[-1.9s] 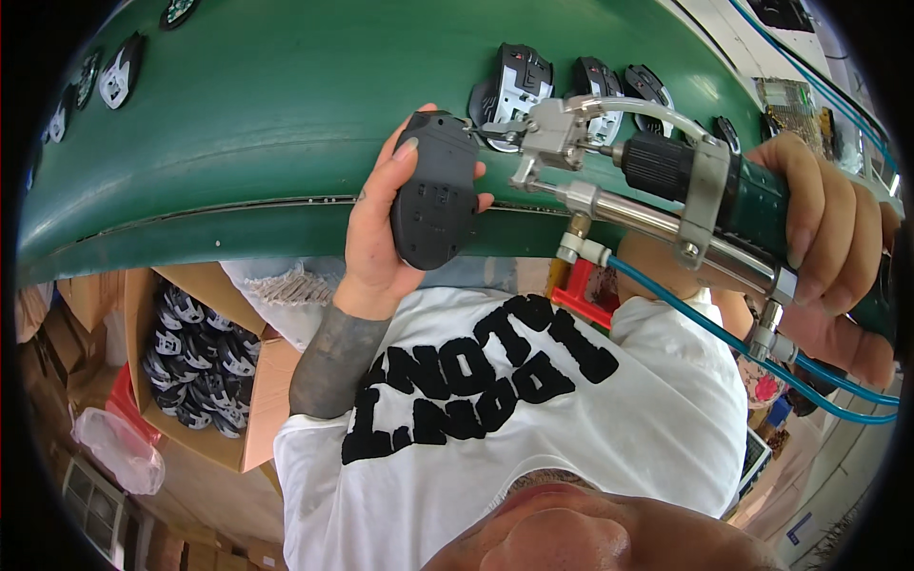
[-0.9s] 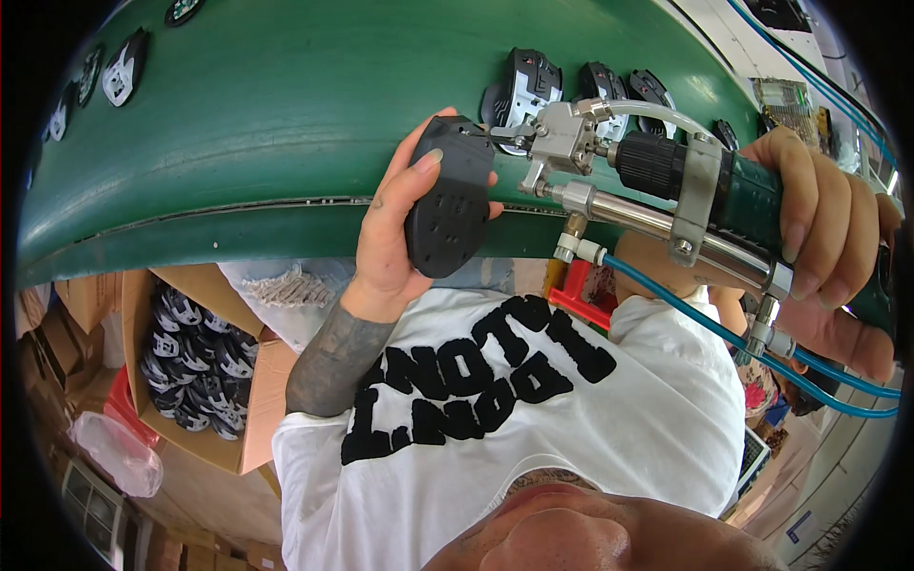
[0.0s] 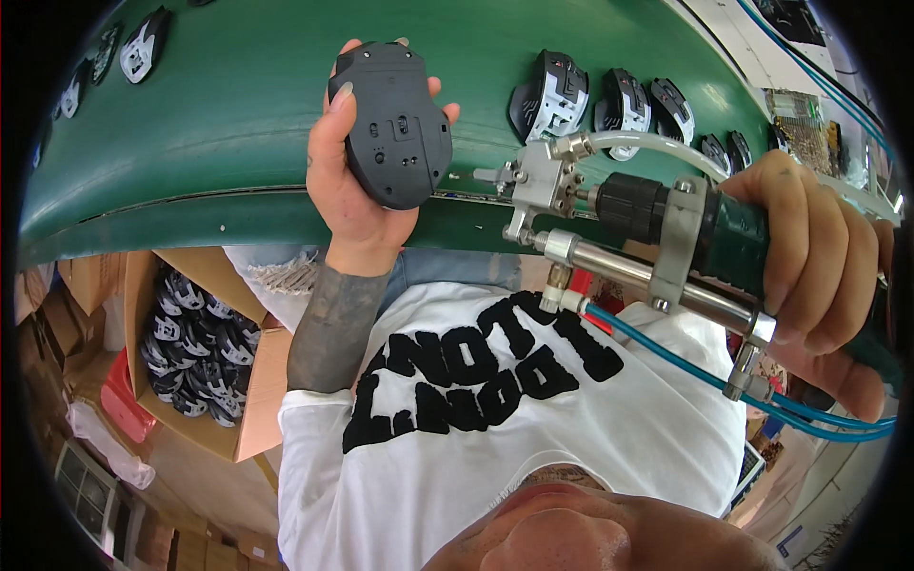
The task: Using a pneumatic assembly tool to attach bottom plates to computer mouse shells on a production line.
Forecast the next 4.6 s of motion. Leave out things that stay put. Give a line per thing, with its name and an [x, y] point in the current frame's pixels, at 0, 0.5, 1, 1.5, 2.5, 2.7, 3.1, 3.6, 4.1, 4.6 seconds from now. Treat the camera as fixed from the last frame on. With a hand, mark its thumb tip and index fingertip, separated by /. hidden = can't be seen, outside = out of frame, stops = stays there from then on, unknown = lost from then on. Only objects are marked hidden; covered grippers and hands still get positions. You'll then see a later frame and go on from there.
green pneumatic screwdriver: [683, 228] [689, 213] [715, 225] [700, 228] [682, 225] [677, 226] [717, 243] [708, 253] [710, 241] [738, 212]
black and silver mouse: [391, 124] [372, 101] [366, 118] [366, 118] [410, 123] [414, 125] [398, 111] [461, 126] [489, 83] [438, 83]
left hand: [336, 95]/[363, 46] [411, 117]/[385, 58] [477, 177]/[475, 163] [473, 192]/[493, 164] [359, 96]/[383, 43] [370, 94]/[395, 39] [369, 69]/[379, 41] [434, 82]/[444, 50] [507, 93]/[490, 53] [195, 283]/[170, 291]
right hand: [862, 429]/[894, 311] [843, 462]/[875, 368] [833, 477]/[867, 367] [841, 453]/[868, 321] [821, 473]/[831, 359] [835, 439]/[835, 315] [813, 488]/[818, 404] [838, 455]/[842, 414] [838, 416]/[836, 351] [863, 335]/[880, 243]

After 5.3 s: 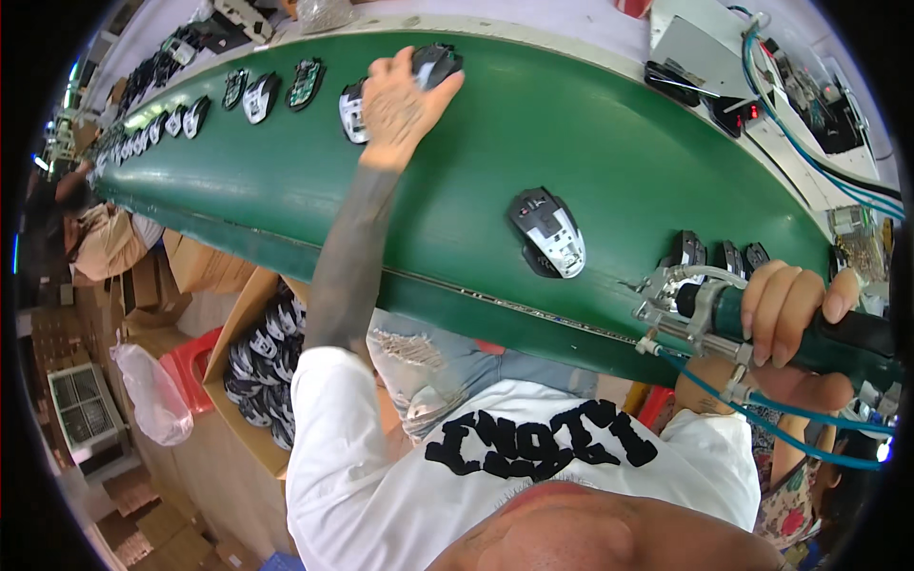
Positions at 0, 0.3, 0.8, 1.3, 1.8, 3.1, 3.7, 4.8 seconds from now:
green pneumatic screwdriver: [728, 311] [753, 309] [754, 311] [736, 288] [729, 304] [724, 270] [724, 255] [748, 262]
black and silver mouse: [431, 66] [465, 46] [449, 60] [465, 104] stops
black and silver mouse shell: hidden hidden hidden hidden hidden [322, 196] [333, 67] [352, 105]
left hand: [455, 82]/[407, 54] [475, 58]/[431, 38] [458, 75]/[417, 45] [498, 50]/[476, 32] [355, 51]/[351, 39] [316, 159]/[301, 148] [356, 73]/[314, 60] [345, 337]/[316, 339]
right hand: [833, 427]/[833, 307] [837, 440]/[842, 322] [828, 446]/[837, 316] [831, 437]/[837, 293] [832, 413]/[821, 283] [854, 355]/[837, 235] [843, 376]/[833, 247] [864, 336]/[843, 238]

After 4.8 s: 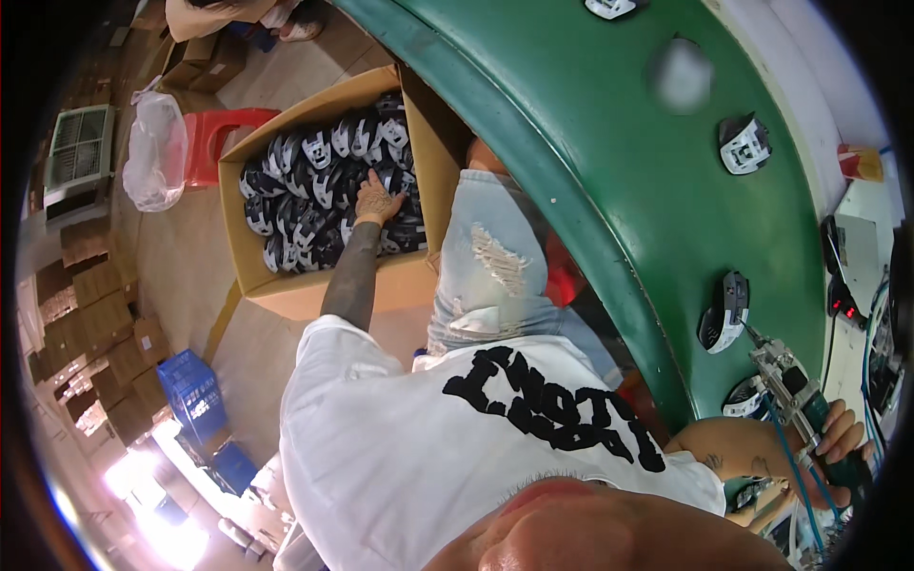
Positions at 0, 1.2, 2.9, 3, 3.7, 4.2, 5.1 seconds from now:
green pneumatic screwdriver: [811, 411] [820, 393] [797, 385] [795, 384] [790, 378] [792, 412] [776, 427]
black and silver mouse: [744, 144] [744, 144] [680, 280] [679, 281] [680, 289] [677, 298] [661, 218]
black and silver mouse shell: [386, 183] outside [697, 33] stops
left hand: [398, 193]/[364, 178] outside [673, 232]/[696, 216] [675, 234]/[696, 218] [678, 245]/[699, 228] [678, 252]/[692, 234] [651, 168]/[672, 156]
right hand: [829, 512]/[858, 452] [841, 461]/[862, 427] [809, 530]/[853, 460] [812, 529]/[856, 461] [798, 539]/[846, 469] [796, 526]/[794, 512] [775, 530]/[780, 526]

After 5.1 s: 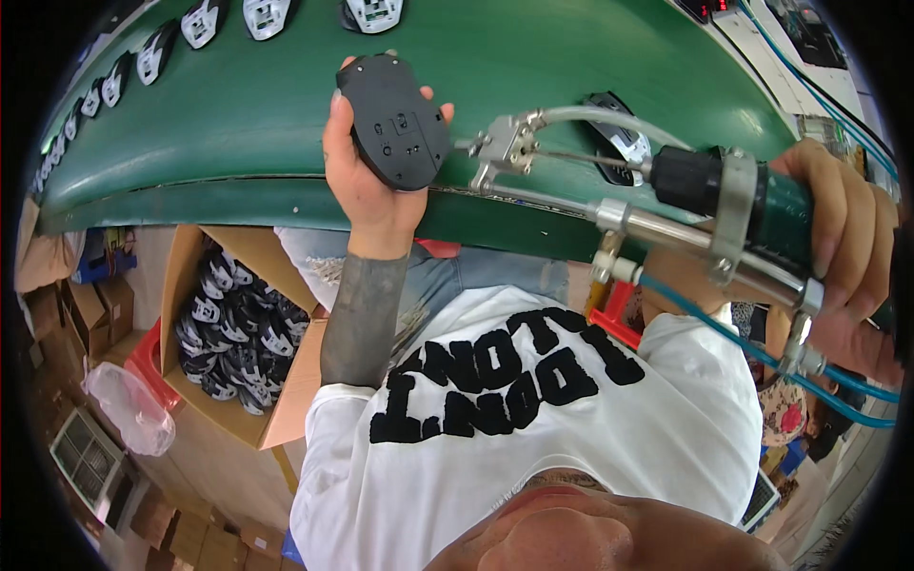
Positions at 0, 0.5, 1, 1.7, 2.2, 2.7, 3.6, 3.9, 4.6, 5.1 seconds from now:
green pneumatic screwdriver: [735, 193] [677, 193] [670, 183] [676, 202] [751, 185] [749, 161] [775, 195] [736, 169] [698, 144] [737, 166]
black and silver mouse: [394, 121] [419, 116] [437, 111] [466, 113] [417, 146] [454, 142] [532, 24] stops
black and silver mouse: [373, 11] [373, 11] [373, 11] [373, 11] [373, 11] [373, 11] outside [437, 153] [474, 174] [452, 164]
left hand: [340, 99]/[368, 62] [339, 99]/[372, 49] [363, 84]/[395, 43] [399, 76]/[435, 50] [430, 149]/[386, 73] [452, 150]/[411, 91] [438, 5]/outside [390, 124]/[422, 68] [427, 135]/[458, 85] [403, 117]/[443, 85]
right hand: [841, 329]/[844, 313] [838, 333]/[843, 323] [815, 348]/[825, 340] [844, 240]/[844, 239] [851, 329]/[845, 320] [883, 292]/[870, 292] [885, 325]/[877, 298] [877, 348]/[890, 270] unknown

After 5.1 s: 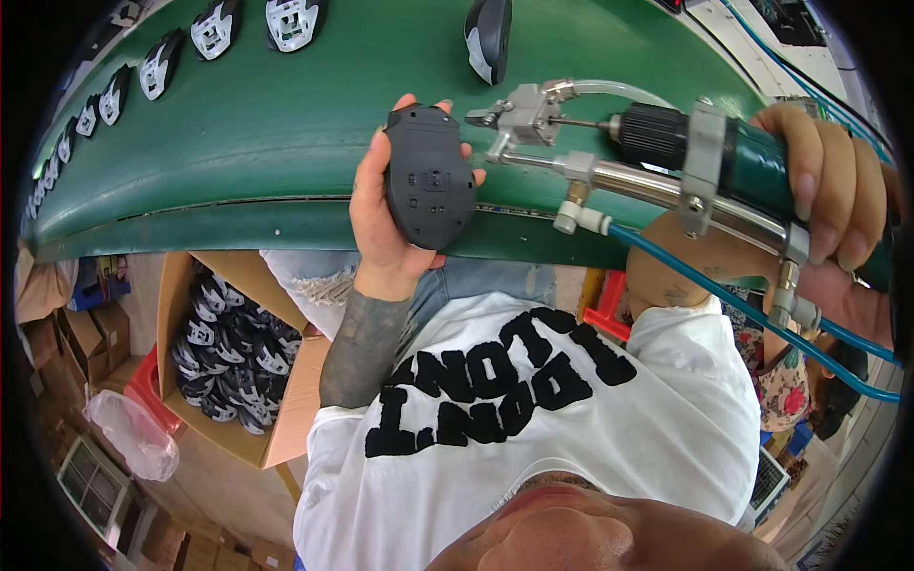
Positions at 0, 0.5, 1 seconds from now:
green pneumatic screwdriver: [706, 151] [671, 141] [716, 210]
black and silver mouse: [428, 176] [467, 188] [358, 136]
left hand: [375, 133]/[414, 98] [421, 141]/[458, 103] [304, 114]/[322, 72]
right hand: [849, 306]/[856, 277] [853, 305]/[838, 295] [827, 314]/[836, 315]

